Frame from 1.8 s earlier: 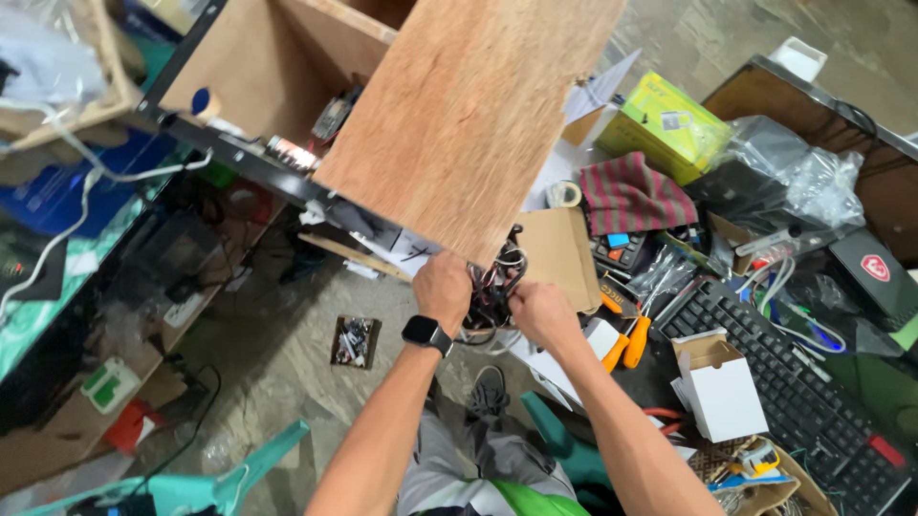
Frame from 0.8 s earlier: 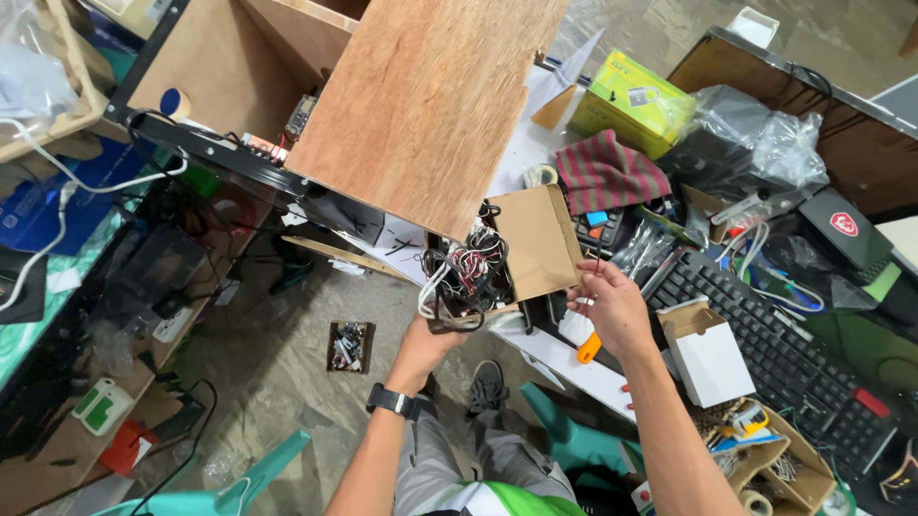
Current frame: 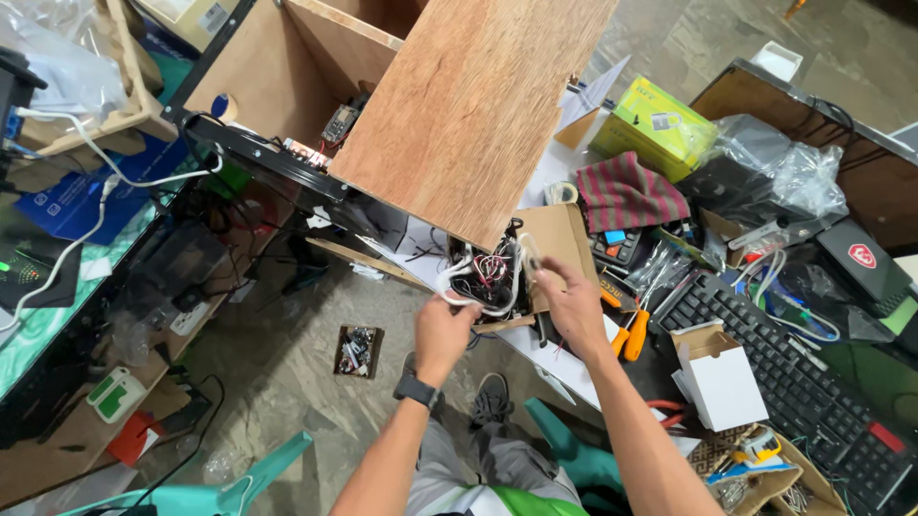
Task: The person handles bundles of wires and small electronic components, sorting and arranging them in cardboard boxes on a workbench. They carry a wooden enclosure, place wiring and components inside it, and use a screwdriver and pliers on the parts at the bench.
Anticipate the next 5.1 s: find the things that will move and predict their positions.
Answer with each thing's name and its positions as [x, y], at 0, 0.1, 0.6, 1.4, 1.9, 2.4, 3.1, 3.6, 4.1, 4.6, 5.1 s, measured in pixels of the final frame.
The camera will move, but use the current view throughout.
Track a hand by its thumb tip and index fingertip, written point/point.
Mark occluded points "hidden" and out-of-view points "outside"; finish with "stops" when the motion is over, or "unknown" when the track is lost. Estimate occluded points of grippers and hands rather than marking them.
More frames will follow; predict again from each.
open cardboard cable box with flap lid: [514, 272] [514, 272] [514, 272] [514, 272] [514, 272] [518, 263] [519, 287] [424, 351] [304, 403] [278, 377] [293, 364]
tangled bundle of white and black cables: [483, 280] [488, 279] [488, 276] [487, 272] [488, 270] [489, 276] [502, 290] [411, 349] [298, 410] [270, 387] [286, 374]
thin red and black wire with connector: hidden hidden hidden [586, 274] [550, 315] [551, 362] [481, 416] [437, 450] [343, 496] [314, 444] [294, 409]
left hand: [476, 302]/[471, 302] [478, 309]/[468, 308] [479, 314]/[469, 304] [497, 302]/[488, 295] [482, 285]/[481, 287] [465, 295]/[447, 285] [460, 332]/[450, 311] [350, 418]/[340, 396] [229, 509]/[245, 491] [245, 441]/[248, 438] [273, 403]/[274, 400]
right hand: [540, 275]/[544, 261] [525, 295]/[520, 282] [527, 289]/[522, 275] [577, 276]/[573, 285] [546, 307]/[546, 313] [538, 302]/[533, 313] [517, 331]/[521, 342] [441, 400]/[429, 399] [332, 445]/[324, 446] [276, 415]/[273, 421] [282, 396]/[278, 400]

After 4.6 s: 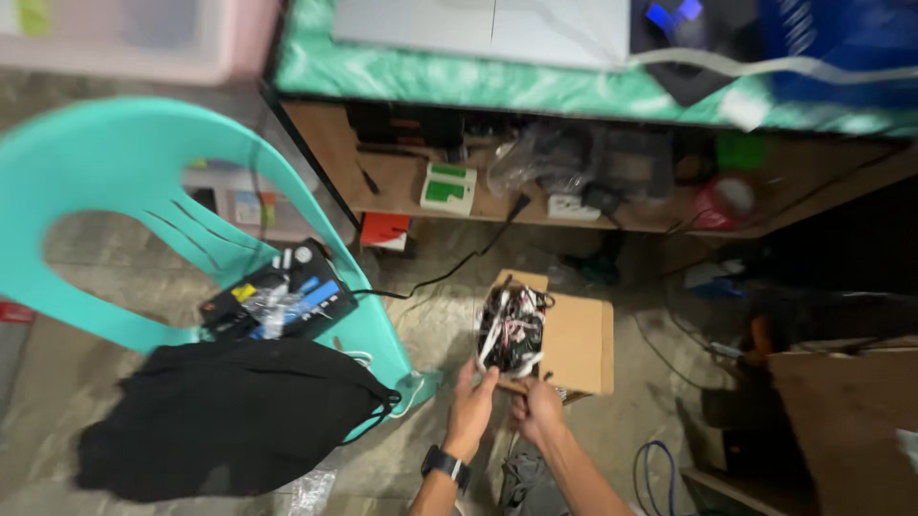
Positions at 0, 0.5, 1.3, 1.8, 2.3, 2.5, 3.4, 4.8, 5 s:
open cardboard cable box with flap lid: [542, 337] [522, 324] [518, 285] stops
tangled bundle of white and black cables: [512, 328] [500, 320] [500, 277] stops
thin red and black wire with connector: [530, 452] [501, 369] [503, 322] [516, 376] [589, 408] [629, 390] [638, 253] [668, 210] [675, 214]
left hand: [493, 367]/[476, 357] [498, 343]/[495, 339] [498, 314]/[500, 312] [512, 372]/[510, 362] [582, 397]/[573, 404] [629, 375]/[618, 372] [639, 149]/[660, 114] [686, 43]/[680, 20] [690, 72]/[681, 65]
right hand: [520, 373]/[518, 378] [503, 344]/[500, 345] [503, 302]/[498, 299] [518, 382]/[522, 379] [605, 422]/[602, 416] [638, 394]/[635, 392] [635, 257]/[634, 256] [669, 211]/[665, 209] [679, 213]/[676, 209]

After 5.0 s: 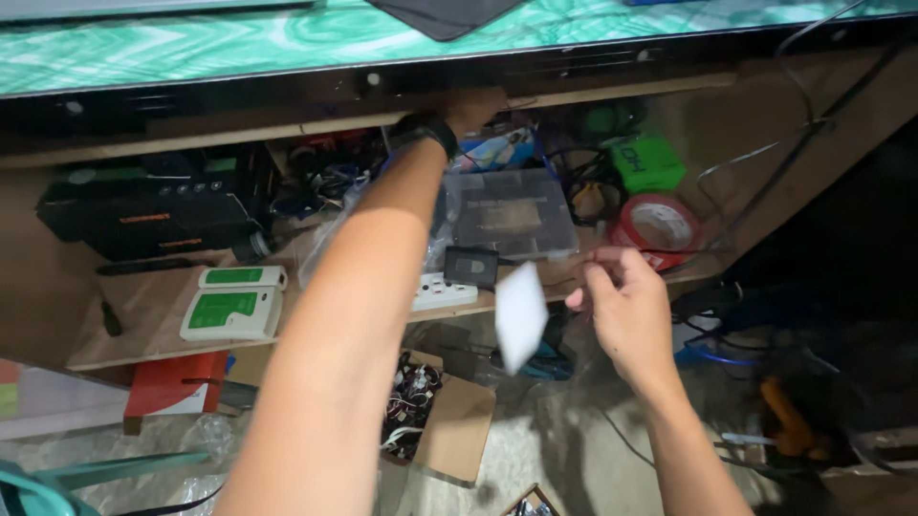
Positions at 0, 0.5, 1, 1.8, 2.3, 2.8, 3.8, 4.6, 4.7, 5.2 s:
thin red and black wire with connector: [582, 267] [572, 311] [572, 396] hidden hidden hidden hidden [585, 341] [588, 397] outside
black power adapter with thin cord: [470, 267] [481, 276] [571, 330] hidden hidden hidden [572, 487] stops
clear plastic compartment case: [511, 216] [511, 216] [511, 216] [523, 241] [521, 232] [521, 225] [504, 191] [504, 191] [504, 191] hidden
left hand: [530, 64]/[521, 64] [491, 277]/[486, 231] [560, 337]/[559, 295] [505, 263]/[490, 242] [503, 248]/[500, 211] [502, 250]/[494, 217] [463, 195]/[457, 192] [406, 297]/[432, 261] [380, 341]/[405, 313] outside
right hand: [587, 264]/[583, 259] [566, 309]/[562, 309] [571, 301]/[581, 289] [557, 274]/[563, 246] [566, 281]/[568, 242] [551, 272]/[567, 237] [588, 212]/[597, 193] [585, 332]/[577, 321] [587, 381]/[580, 368] outside

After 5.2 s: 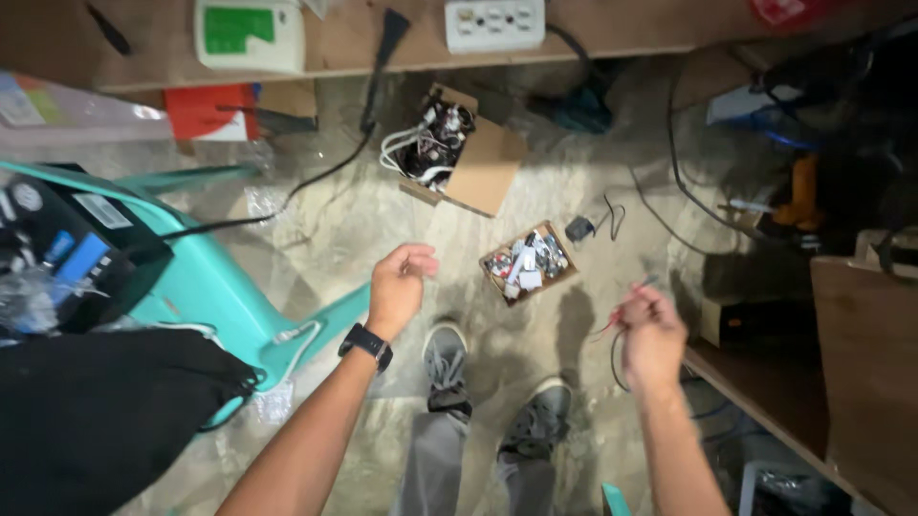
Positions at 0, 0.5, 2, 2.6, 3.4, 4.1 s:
thin red and black wire with connector: [625, 305] [541, 383] [475, 418] [586, 346] [563, 323] [514, 379]
long narrow cardboard box of tools: [760, 321] [760, 321] [760, 321] [760, 321] [698, 322] [635, 332]
left hand: [417, 264]/[433, 252] [526, 367]/[529, 349] [471, 434]/[476, 414] [594, 349]/[598, 338] [568, 321]/[575, 315] [516, 384]/[519, 366]
right hand: [629, 299]/[633, 287] [544, 387]/[544, 381] [470, 444]/[467, 443] [646, 341]/[655, 333] [597, 325]/[610, 310] [526, 416]/[522, 408]

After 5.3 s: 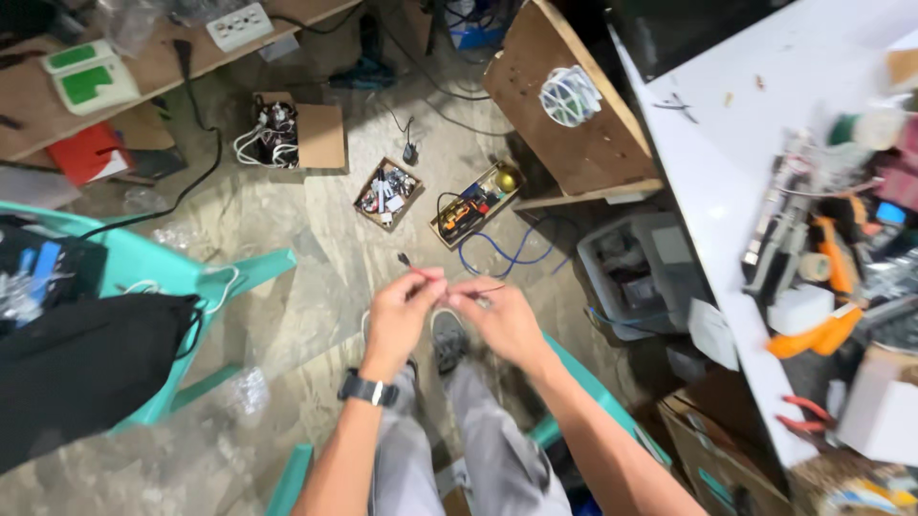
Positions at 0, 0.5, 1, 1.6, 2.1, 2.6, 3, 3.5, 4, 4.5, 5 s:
thin red and black wire with connector: [442, 284] [389, 394] outside outside outside outside outside outside outside hidden hidden
left hand: [436, 287]/[440, 276] [371, 391]/[374, 380] outside outside outside outside outside outside outside unknown
right hand: [455, 304]/[451, 296] [405, 382]/[393, 388] outside outside outside outside outside outside outside unknown

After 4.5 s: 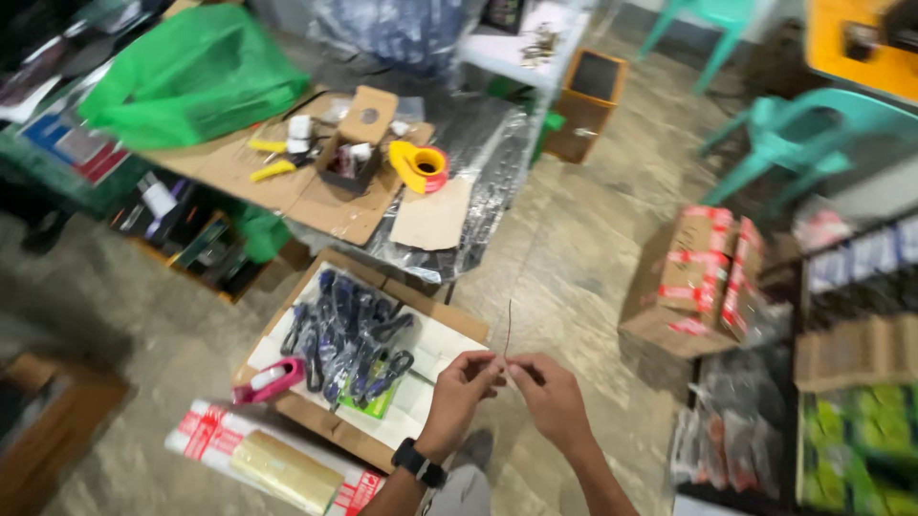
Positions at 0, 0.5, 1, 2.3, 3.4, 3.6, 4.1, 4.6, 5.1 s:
thin red and black wire with connector: [506, 351] [519, 205] [502, 161] [415, 128] [415, 141] [414, 137] [407, 140] [410, 152] [437, 145]
left hand: [492, 365]/[494, 358] [459, 232]/[460, 231] [456, 193]/[453, 194] [341, 154]/[342, 157] [338, 173]/[341, 173] [342, 163]/[339, 166] [390, 138]/[390, 143] [386, 148]/[395, 152] [403, 130]/[409, 132]
right hand: [514, 370]/[511, 363] [524, 216]/[521, 219] [494, 166]/[492, 168] [419, 137]/[422, 133] [418, 139]/[415, 146] [419, 137]/[415, 144] [421, 142]/[417, 148] [431, 153]/[432, 157] [461, 159]/[460, 159]

